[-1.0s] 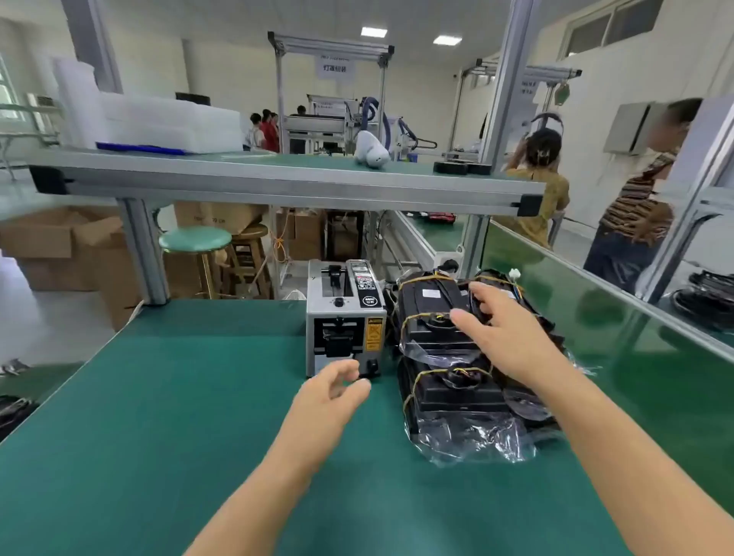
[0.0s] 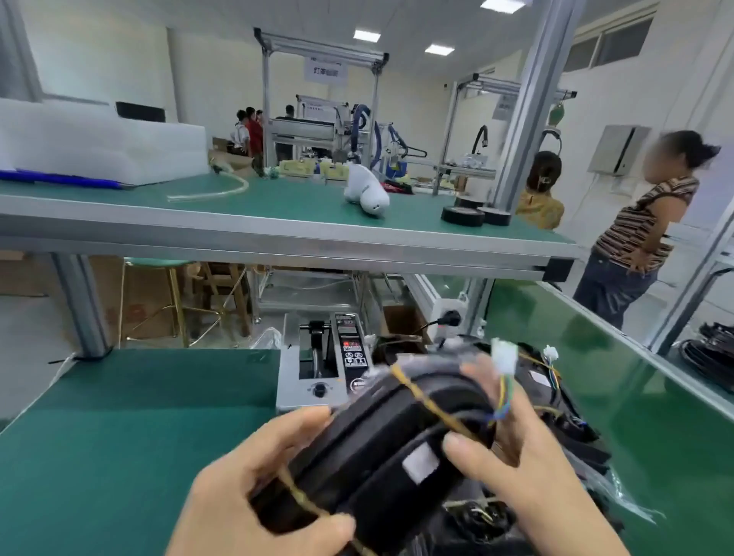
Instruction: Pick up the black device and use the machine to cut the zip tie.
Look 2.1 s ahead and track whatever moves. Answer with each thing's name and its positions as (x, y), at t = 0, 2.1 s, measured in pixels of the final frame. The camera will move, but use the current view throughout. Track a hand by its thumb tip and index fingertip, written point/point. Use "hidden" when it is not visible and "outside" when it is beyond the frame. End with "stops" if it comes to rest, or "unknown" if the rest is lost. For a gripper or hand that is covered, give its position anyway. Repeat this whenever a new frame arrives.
black and red tail light bundle with rubber bands: (378, 453) outside
left hand: outside/(350, 427) outside
right hand: (431, 469)/(469, 360) outside

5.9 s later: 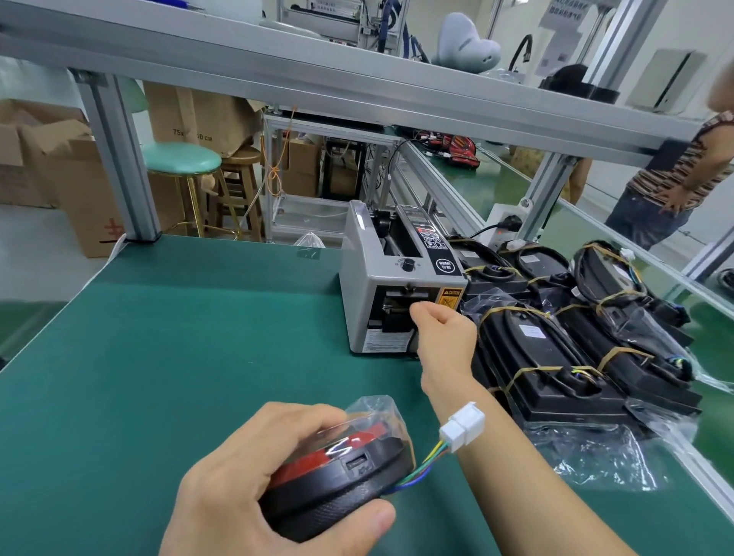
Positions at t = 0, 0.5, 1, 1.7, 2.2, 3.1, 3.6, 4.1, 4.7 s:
black and red tail light bundle with rubber bands: hidden hidden hidden (345, 473) (351, 485) (353, 482) stops

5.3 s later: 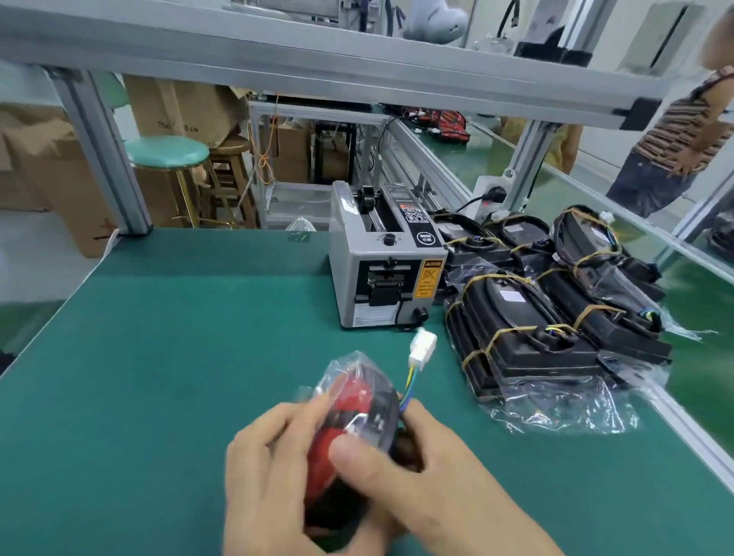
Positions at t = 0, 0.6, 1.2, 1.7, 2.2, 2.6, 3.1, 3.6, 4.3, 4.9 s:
black and red tail light bundle with rubber bands: (353, 441) (351, 396) (355, 388) (318, 358) (317, 394) (314, 395) (310, 393) (311, 392) (324, 399) (320, 402)
left hand: (380, 459)/(368, 443) (338, 430)/(334, 378) (349, 417)/(333, 407) (264, 422)/(226, 389) (305, 423)/(283, 358) (288, 442)/(280, 371) (291, 441)/(280, 368) (294, 440)/(281, 370) (341, 431)/(317, 372) (344, 440)/(308, 399)
right hand: (329, 477)/(324, 424) (403, 438)/(358, 355) (394, 385)/(390, 372) (355, 401)/(349, 338) (353, 416)/(320, 362) (403, 297)/(398, 293) (391, 274)/(392, 278) (389, 279)/(411, 286) (331, 384)/(329, 388) (325, 397)/(327, 403)

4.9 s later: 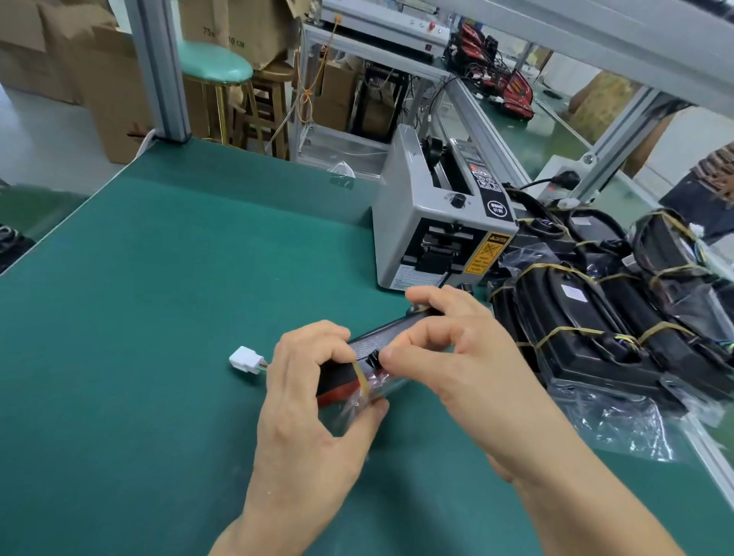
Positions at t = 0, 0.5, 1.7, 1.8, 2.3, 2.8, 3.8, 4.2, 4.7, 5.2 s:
black and red tail light bundle with rubber bands: (367, 361) (369, 360) (378, 364) (384, 364) (383, 342) (349, 358) (342, 344) (334, 353) (332, 359) (322, 381)
left hand: (382, 406)/(357, 355) (378, 406)/(373, 366) (376, 402)/(375, 377) (379, 398)/(381, 364) (367, 368)/(358, 321) (381, 363)/(381, 269) (373, 354)/(389, 291) (372, 366)/(380, 325) (377, 384)/(403, 324) (388, 402)/(399, 358)
right hand: (374, 356)/(376, 365) (385, 365)/(390, 379) (365, 359)/(395, 336) (376, 354)/(400, 325) (448, 376)/(469, 300) (398, 400)/(390, 325) (466, 256)/(463, 252) (451, 239)/(456, 243) (507, 238)/(496, 248) (435, 343)/(433, 349)

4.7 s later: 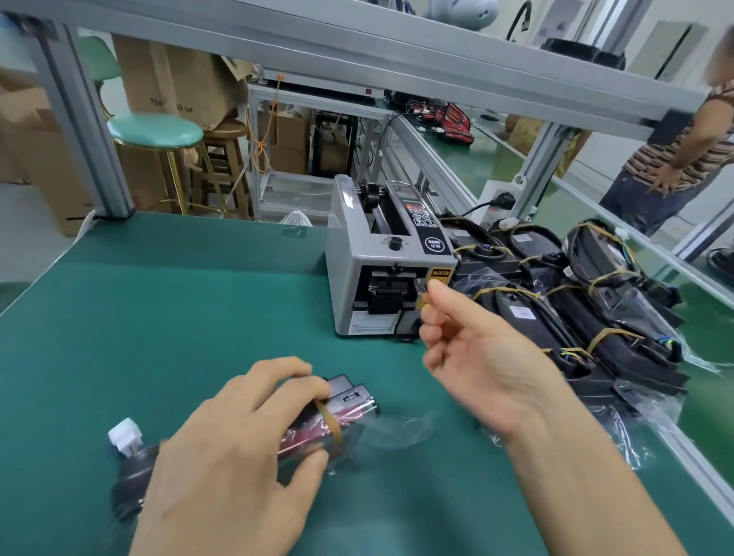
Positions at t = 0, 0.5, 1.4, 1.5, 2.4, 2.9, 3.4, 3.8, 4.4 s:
black and red tail light bundle with rubber bands: (270, 441) (265, 465) (262, 473) (261, 474) (264, 467) (308, 416) (269, 425) (261, 404) (297, 375)
left hand: (323, 457)/(339, 391) (338, 474)/(343, 424) (342, 485)/(359, 412) (339, 468)/(365, 406) (344, 456)/(356, 411) (321, 448)/(323, 368) (289, 481)/(257, 362) (263, 436)/(242, 358) (304, 376)/(270, 338)
right hand: (426, 288)/(423, 295) (373, 404)/(374, 410) (366, 398)/(377, 429) (361, 398)/(366, 418) (365, 381)/(357, 398) (359, 477)/(356, 339) (305, 472)/(293, 362) (317, 490)/(314, 497) (404, 290)/(403, 291)

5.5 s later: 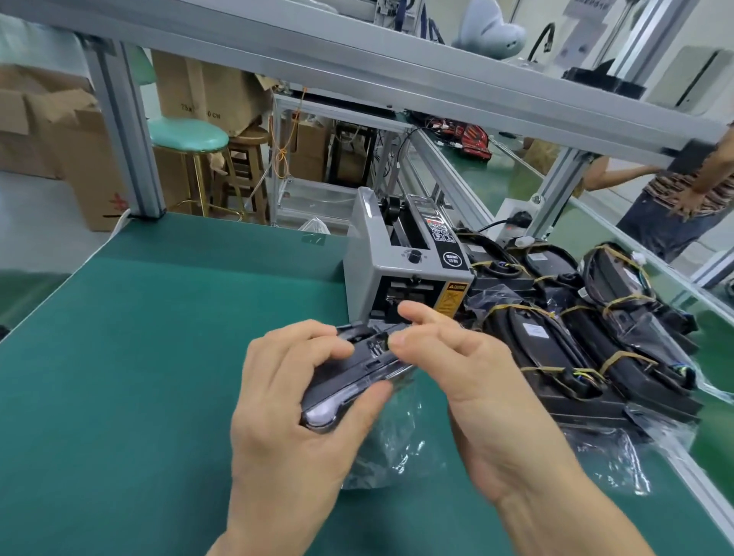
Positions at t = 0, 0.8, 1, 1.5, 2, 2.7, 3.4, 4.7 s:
black and red tail light bundle with rubber bands: (356, 373) (369, 387) (367, 385) (374, 383) (376, 393) (345, 373) (327, 405) (372, 434)
left hand: (384, 379)/(351, 348) (401, 387)/(372, 354) (400, 385)/(364, 356) (406, 381)/(393, 361) (405, 386)/(386, 372) (344, 383)/(353, 352) (305, 434)/(301, 348) (337, 469)/(329, 401)
right hand: (373, 350)/(382, 365) (387, 372)/(388, 387) (393, 364)/(406, 385) (393, 372)/(409, 391) (379, 354)/(396, 343) (373, 347)/(374, 324) (354, 441)/(336, 365) (413, 299)/(428, 304)

